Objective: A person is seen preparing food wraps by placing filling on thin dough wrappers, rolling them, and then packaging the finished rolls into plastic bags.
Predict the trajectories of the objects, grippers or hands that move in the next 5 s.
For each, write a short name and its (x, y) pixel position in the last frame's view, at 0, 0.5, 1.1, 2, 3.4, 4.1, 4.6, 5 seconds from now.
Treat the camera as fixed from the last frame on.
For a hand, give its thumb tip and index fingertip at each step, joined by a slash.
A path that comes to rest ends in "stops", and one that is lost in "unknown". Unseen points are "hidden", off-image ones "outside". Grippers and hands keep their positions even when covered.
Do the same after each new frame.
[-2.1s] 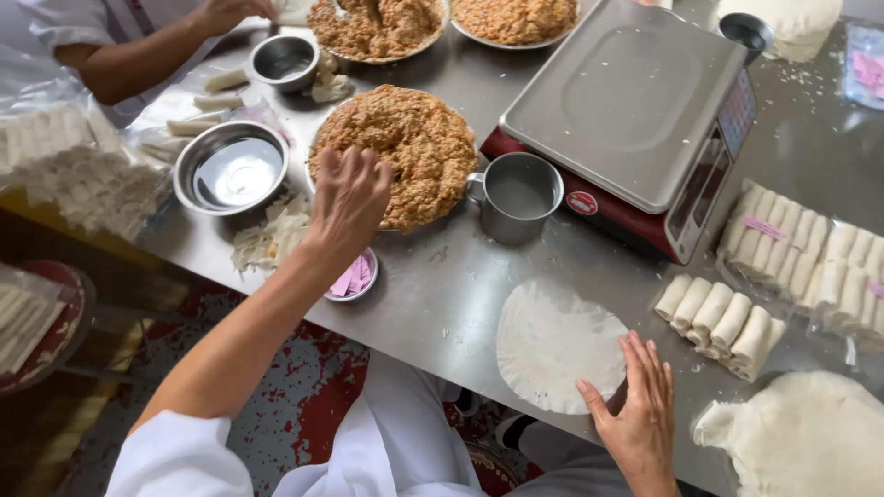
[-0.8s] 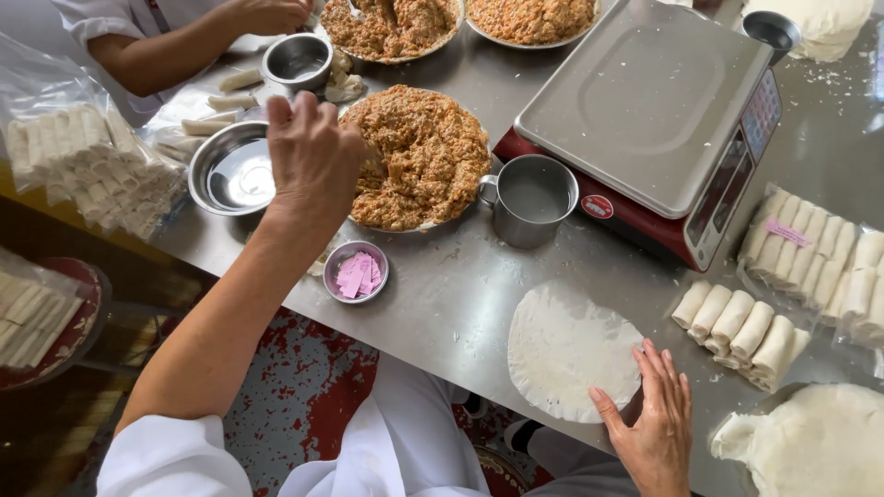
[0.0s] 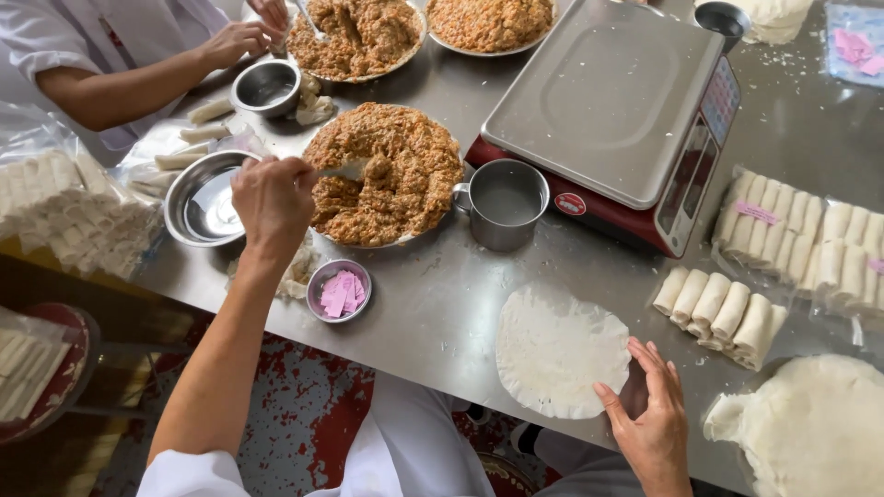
metal fork: (336, 171) (343, 191) (521, 347) (331, 226) (452, 312) (367, 212) (352, 231) (352, 231)
thin round dough wrapper: (561, 352) (561, 352) (561, 352) (561, 352) (561, 352) (557, 349) (561, 335) (565, 331)
dollop of orange meat filling: (377, 170) (390, 186) (551, 372) (541, 369) (541, 369) (541, 369) hidden hidden
left hand: (311, 170)/(312, 175) (323, 197)/(323, 186) (491, 329)/(491, 336) (315, 229)/(298, 227) (428, 317)/(423, 319) (341, 221)/(363, 214) (519, 343)/(518, 351) (548, 357)/(561, 335)
right hand: (599, 389)/(630, 349) (616, 387)/(625, 368) (616, 384)/(621, 369) (618, 388)/(621, 372) (614, 380)/(621, 366) (586, 409)/(577, 401) (597, 365)/(595, 370) (561, 362)/(572, 345)

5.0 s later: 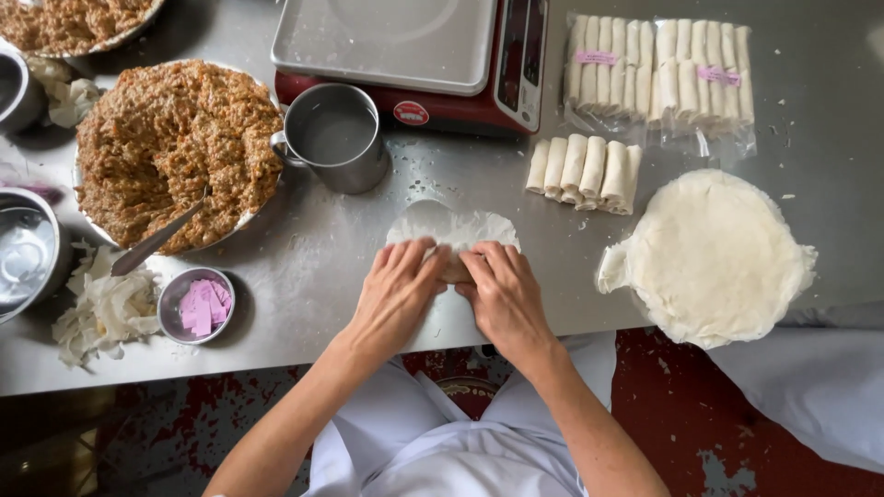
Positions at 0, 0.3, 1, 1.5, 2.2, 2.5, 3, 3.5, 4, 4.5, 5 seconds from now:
thin round dough wrapper: (453, 251) (453, 253) (453, 252) (447, 250) (454, 250) (450, 245) (452, 242) (457, 235) (453, 232) (457, 220) (455, 205)
left hand: (443, 283)/(447, 258) (443, 285)/(437, 279) (421, 253)/(413, 256) (442, 272)/(443, 268) (454, 257)/(469, 221) (447, 268)/(452, 241) (437, 250)/(445, 259) (434, 250)/(451, 236) (440, 221)/(446, 229) (424, 241)/(448, 205) (433, 201)/(447, 202)
right hand: (460, 283)/(464, 262) (458, 286)/(463, 279) (483, 269)/(486, 274) (451, 269)/(442, 258) (452, 271)/(441, 267) (451, 276)/(445, 254) (459, 248)/(461, 252) (461, 250)/(457, 231) (463, 222)/(456, 231) (469, 226)/(465, 208) (482, 197)/(463, 197)

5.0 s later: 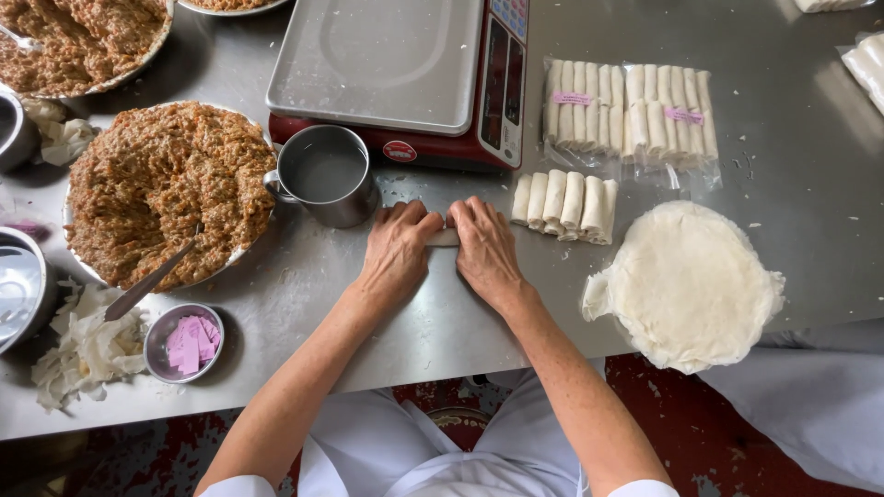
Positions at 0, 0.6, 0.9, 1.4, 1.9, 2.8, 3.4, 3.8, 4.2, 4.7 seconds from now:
thin round dough wrapper: (443, 236) (443, 270) (455, 290) (506, 245) (586, 200) stops
clear plastic bag: hidden hidden hidden hidden hidden hidden hidden (553, 374) (535, 411) (492, 333)
left hand: (422, 232)/(436, 233) (435, 260)/(442, 225) (450, 295)/(449, 280) (513, 260)/(510, 235) (601, 293)/(600, 290) (527, 361)/(510, 363) (520, 342)/(532, 326) (546, 386)/(549, 383) (479, 353)/(494, 360) (462, 326)/(442, 297)
right hand: (469, 228)/(451, 228) (449, 279)/(448, 259) (476, 299)/(468, 271) (626, 304)/(627, 282) (735, 382)/(733, 377) (540, 336)/(537, 343) (543, 330)/(550, 324) (561, 324)/(564, 313) (583, 397)/(527, 397) (534, 366)/(522, 389)

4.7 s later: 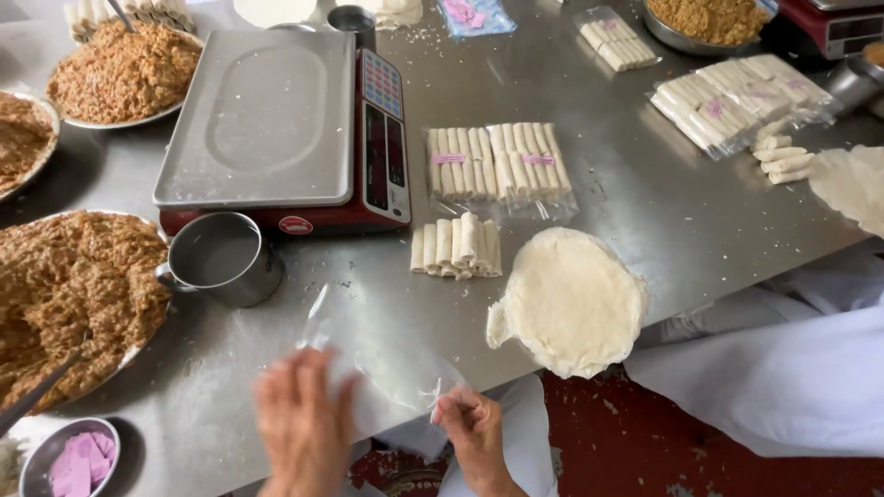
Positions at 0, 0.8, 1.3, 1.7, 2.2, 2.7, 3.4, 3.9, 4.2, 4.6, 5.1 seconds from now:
clear plastic bag: (376, 370) (345, 390) (417, 389) (398, 371) (395, 347) stops
bunch of spring rolls: hidden hidden hidden hidden hidden (503, 303) (495, 294) (500, 300) (522, 315) (532, 313) (523, 309)
left hand: (358, 372)/(332, 347) (363, 422)/(389, 392) (488, 474)/(482, 462) (328, 331)/(341, 294) (455, 235)/(451, 228) (459, 237)/(454, 225) (487, 287)/(482, 278) (499, 322)/(492, 296) (454, 257)/(453, 249) (456, 253)/(456, 230) (505, 315)/(502, 289)
right hand: (442, 398)/(439, 424) (450, 431)/(463, 425) (435, 365)/(428, 306) (427, 367)/(413, 333) (504, 380)/(480, 384) (519, 295)/(498, 279) (503, 297)/(507, 268) (530, 318)/(509, 283) (519, 294)/(494, 276) (522, 294)/(501, 275) (518, 291)/(503, 286)

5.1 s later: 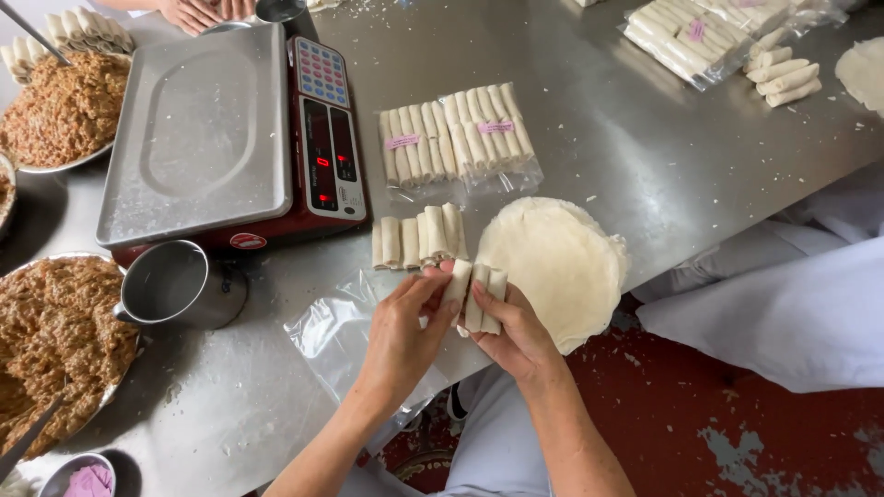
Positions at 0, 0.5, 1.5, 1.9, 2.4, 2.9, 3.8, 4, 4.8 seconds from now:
bunch of spring rolls: (477, 297) (487, 294) (504, 281) (511, 279) (501, 270) (502, 274) (493, 277) (491, 281) (480, 300)
left hand: (457, 306)/(452, 279) (465, 300)/(473, 275) (482, 285)/(485, 277) (449, 231)/(437, 231) (461, 261)/(465, 253) (468, 281)/(469, 266) (471, 271)/(463, 231) (464, 274)/(458, 262) (448, 310)/(441, 284)
right hand: (468, 279)/(456, 275) (464, 281)/(461, 275) (475, 274)/(481, 258) (476, 270)/(481, 253) (482, 266)/(493, 252) (478, 271)/(490, 256) (473, 275)/(485, 263) (473, 281)/(482, 265) (455, 317)/(461, 290)

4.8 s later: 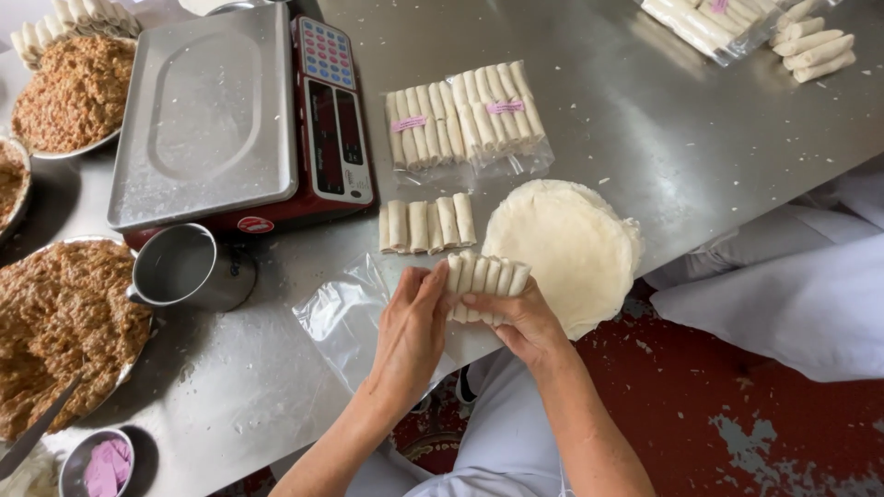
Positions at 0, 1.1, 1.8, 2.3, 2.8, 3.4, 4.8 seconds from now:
clear plastic bag: (359, 329) (359, 329) (360, 340) (359, 337) (345, 343) (347, 343) (369, 346)
bunch of spring rolls: (485, 284) (473, 441) (454, 433) (447, 445) (445, 403) (435, 400) (421, 383)
left hand: (452, 294)/(444, 268) (406, 425)/(371, 389) (375, 415)/(381, 410) (367, 403)/(374, 401) (375, 423)/(385, 411) (383, 433)/(396, 421) (421, 439)/(425, 425)
right hand: (459, 302)/(466, 274) (464, 483)/(489, 398) (452, 472)/(463, 386) (449, 488)/(453, 395) (445, 442)/(457, 361) (421, 441)/(460, 363) (423, 432)/(444, 350)

